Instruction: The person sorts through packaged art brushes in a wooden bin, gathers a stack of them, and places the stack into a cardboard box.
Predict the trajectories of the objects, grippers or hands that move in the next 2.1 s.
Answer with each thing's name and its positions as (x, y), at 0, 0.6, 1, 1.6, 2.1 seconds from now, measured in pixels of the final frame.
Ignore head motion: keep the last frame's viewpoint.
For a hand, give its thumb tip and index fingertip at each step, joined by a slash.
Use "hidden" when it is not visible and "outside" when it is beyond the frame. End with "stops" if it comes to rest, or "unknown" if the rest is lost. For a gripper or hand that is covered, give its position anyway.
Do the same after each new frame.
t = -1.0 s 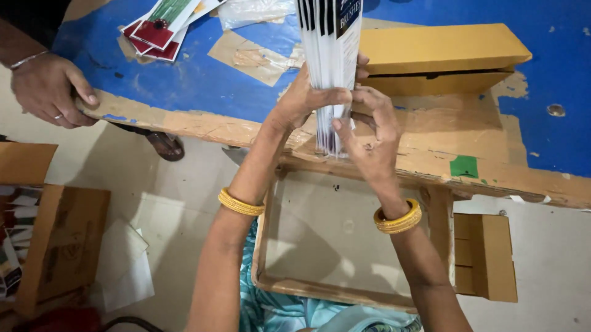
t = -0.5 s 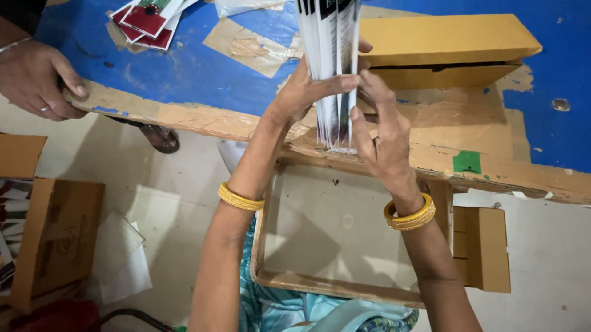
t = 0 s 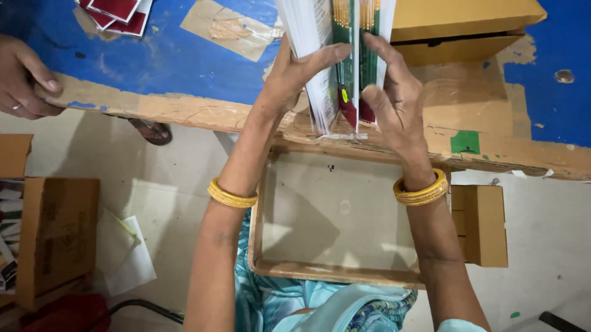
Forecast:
stack of packaged art brushes: (338, 44) (340, 38) (342, 47) (347, 30) (352, 36)
left hand: (340, 52)/(340, 28) (330, 51)/(327, 14) (322, 44)/(329, 20) (354, 47)/(350, 23) (294, 31)/(332, 13)
right hand: (370, 74)/(371, 37) (352, 88)/(359, 55) (368, 76)/(367, 49) (358, 85)/(366, 57) (365, 85)/(363, 60)

